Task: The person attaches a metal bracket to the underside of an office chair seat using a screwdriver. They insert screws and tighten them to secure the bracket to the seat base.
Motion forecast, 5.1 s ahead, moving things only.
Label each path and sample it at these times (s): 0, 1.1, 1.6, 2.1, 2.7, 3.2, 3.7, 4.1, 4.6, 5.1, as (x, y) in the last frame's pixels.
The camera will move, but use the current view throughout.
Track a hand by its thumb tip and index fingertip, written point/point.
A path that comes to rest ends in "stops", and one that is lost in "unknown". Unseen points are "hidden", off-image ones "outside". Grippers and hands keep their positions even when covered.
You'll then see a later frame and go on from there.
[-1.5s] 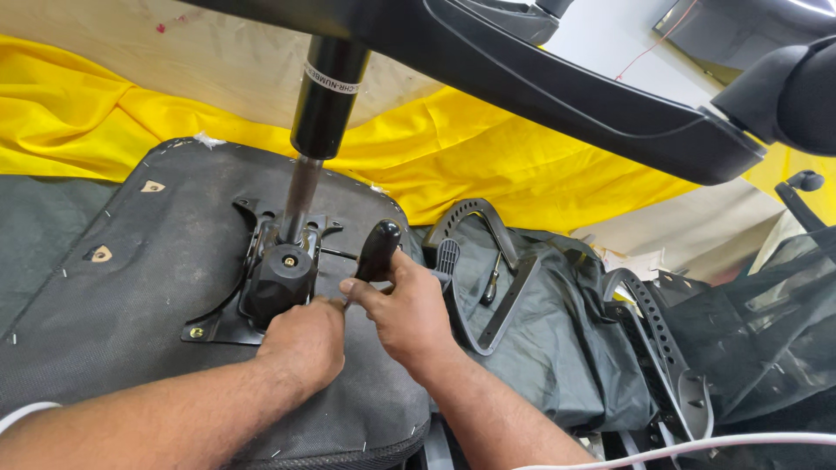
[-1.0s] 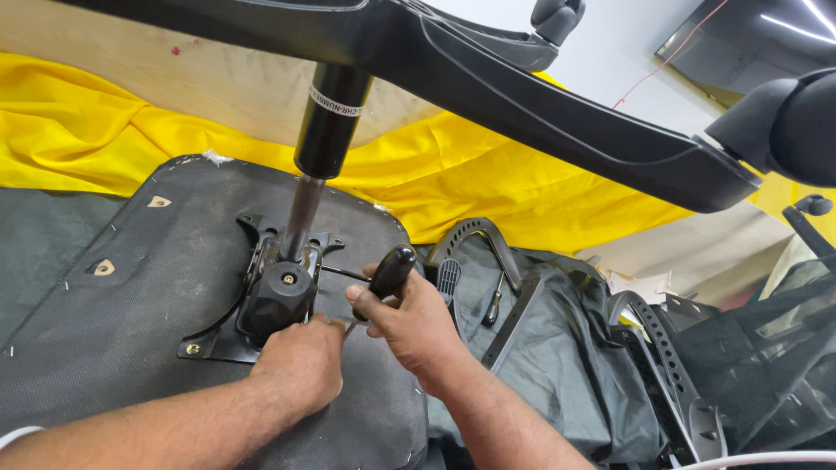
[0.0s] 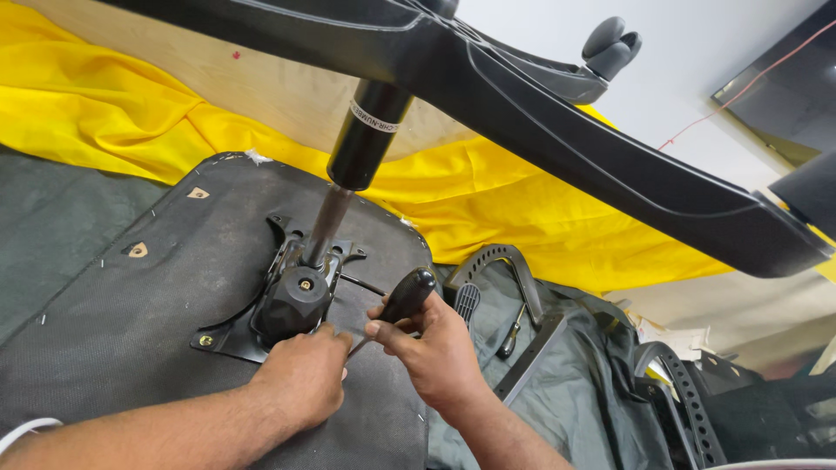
large black-handled screwdriver: (396, 309) (391, 321) (398, 327) (392, 327) (391, 339) (388, 326) (399, 325) (400, 328) (394, 325) (392, 333)
right hand: (371, 327)/(381, 302) (371, 340)/(399, 293) (369, 341)/(392, 330) (362, 342)/(383, 322) (363, 353)/(379, 323) (354, 341)/(382, 332) (361, 337)/(390, 324) (362, 338)/(396, 325) (362, 330)/(384, 311) (355, 342)/(387, 338)

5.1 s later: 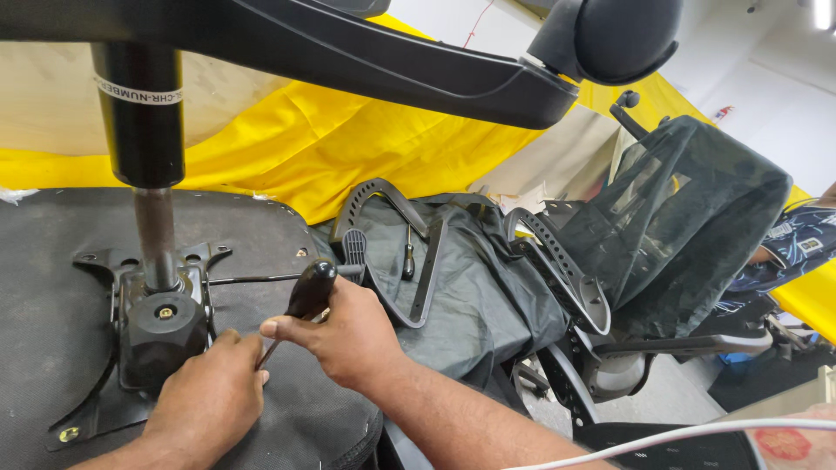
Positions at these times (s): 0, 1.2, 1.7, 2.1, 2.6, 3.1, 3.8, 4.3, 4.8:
large black-handled screwdriver: (304, 302) (286, 295) (283, 288) (289, 290) (291, 292) (292, 293) (287, 297) (287, 298) (303, 303)
right hand: (273, 330)/(302, 309) (266, 324)/(288, 299) (279, 317)/(285, 294) (269, 322)/(289, 299) (263, 317)/(287, 282) (271, 319)/(295, 297) (276, 326)/(288, 300) (278, 327)/(279, 300) (273, 324)/(303, 300)

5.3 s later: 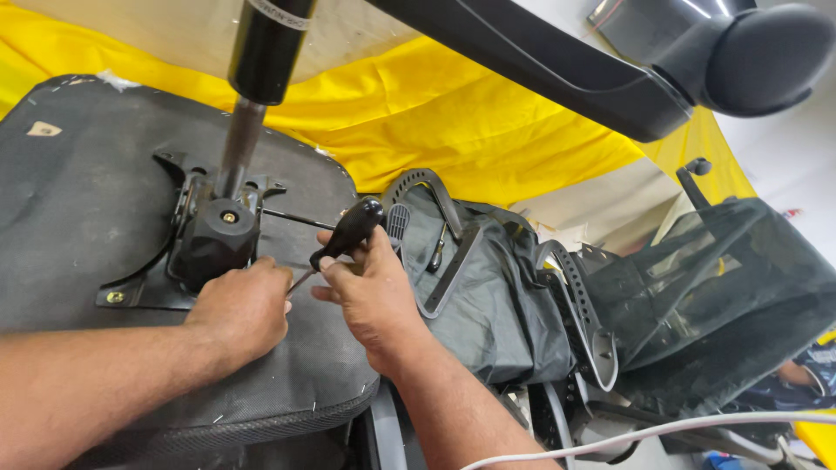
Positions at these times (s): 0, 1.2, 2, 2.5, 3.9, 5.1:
left hand: (286, 305)/(278, 296) (291, 305)/(285, 293) (290, 305)/(282, 293) (291, 307)/(281, 299) (290, 312)/(279, 303) (303, 312)/(286, 307)
right hand: (317, 253)/(334, 227) (316, 250)/(333, 245) (328, 252)/(339, 244) (320, 258)/(342, 247) (321, 259)/(328, 241) (328, 257)/(332, 231)

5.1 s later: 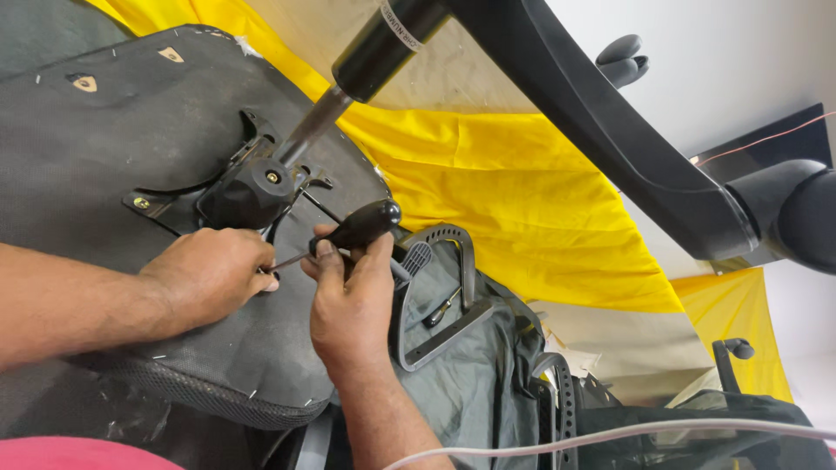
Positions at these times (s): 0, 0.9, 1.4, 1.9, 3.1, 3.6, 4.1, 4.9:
large black-handled screwdriver: (345, 235) (354, 239) (353, 234) (341, 222) (336, 234) (322, 220) (323, 216) (324, 213)
right hand: (325, 247)/(343, 227) (339, 250)/(354, 216) (335, 246)/(347, 217) (318, 237)/(329, 214) (295, 240)/(311, 221) (285, 237)/(304, 223) (291, 236)/(309, 221) (288, 225)/(330, 224)

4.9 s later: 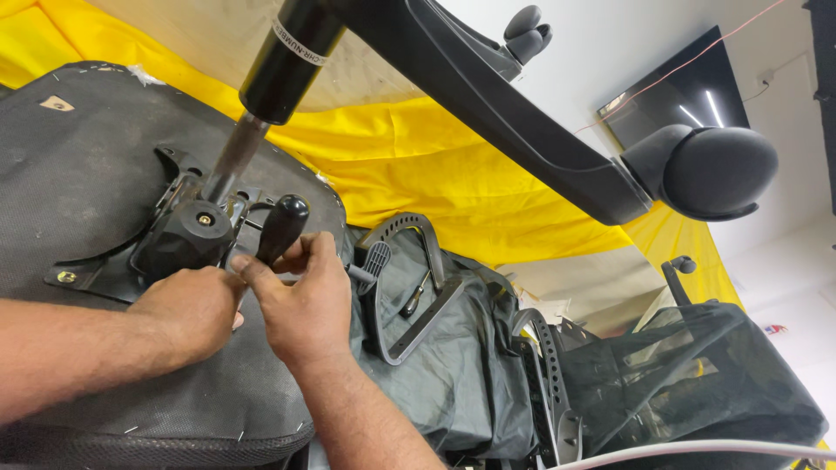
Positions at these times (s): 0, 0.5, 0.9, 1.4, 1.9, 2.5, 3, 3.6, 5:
large black-handled screwdriver: (274, 239) (273, 235) (274, 246) (275, 247) (279, 246) (289, 239) (294, 242) (291, 240) (291, 236)
right hand: (241, 261)/(284, 247) (232, 254)/(292, 238) (277, 224)/(289, 179) (268, 248)/(290, 172) (281, 236)/(316, 177) (290, 244)/(319, 184) (282, 254)/(325, 187) (294, 240)/(328, 189) (278, 232)/(321, 188)

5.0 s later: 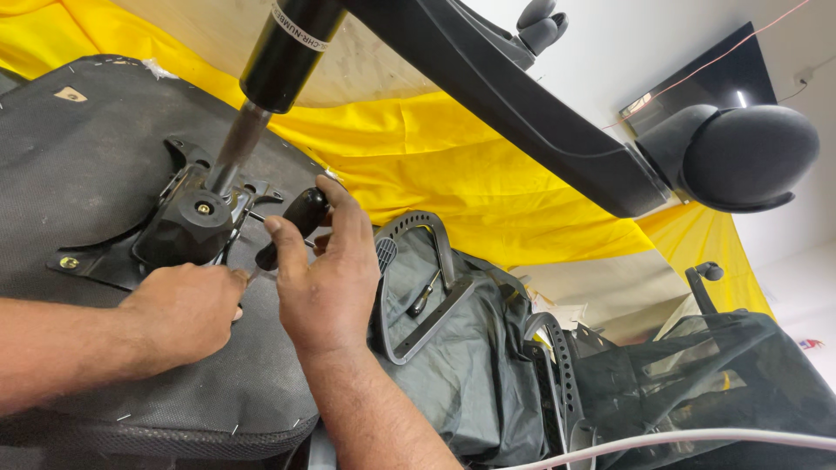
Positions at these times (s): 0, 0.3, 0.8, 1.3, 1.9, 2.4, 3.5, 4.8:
large black-handled screwdriver: (289, 231) (283, 231) (285, 237) (289, 240) (299, 245) (301, 244) (291, 245) (296, 256)
right hand: (276, 226)/(321, 184) (284, 231)/(314, 177) (280, 232)/(322, 186) (284, 233)/(328, 207) (271, 223)/(322, 207) (270, 241)/(306, 232) (299, 234)/(321, 194) (301, 255)/(314, 205)

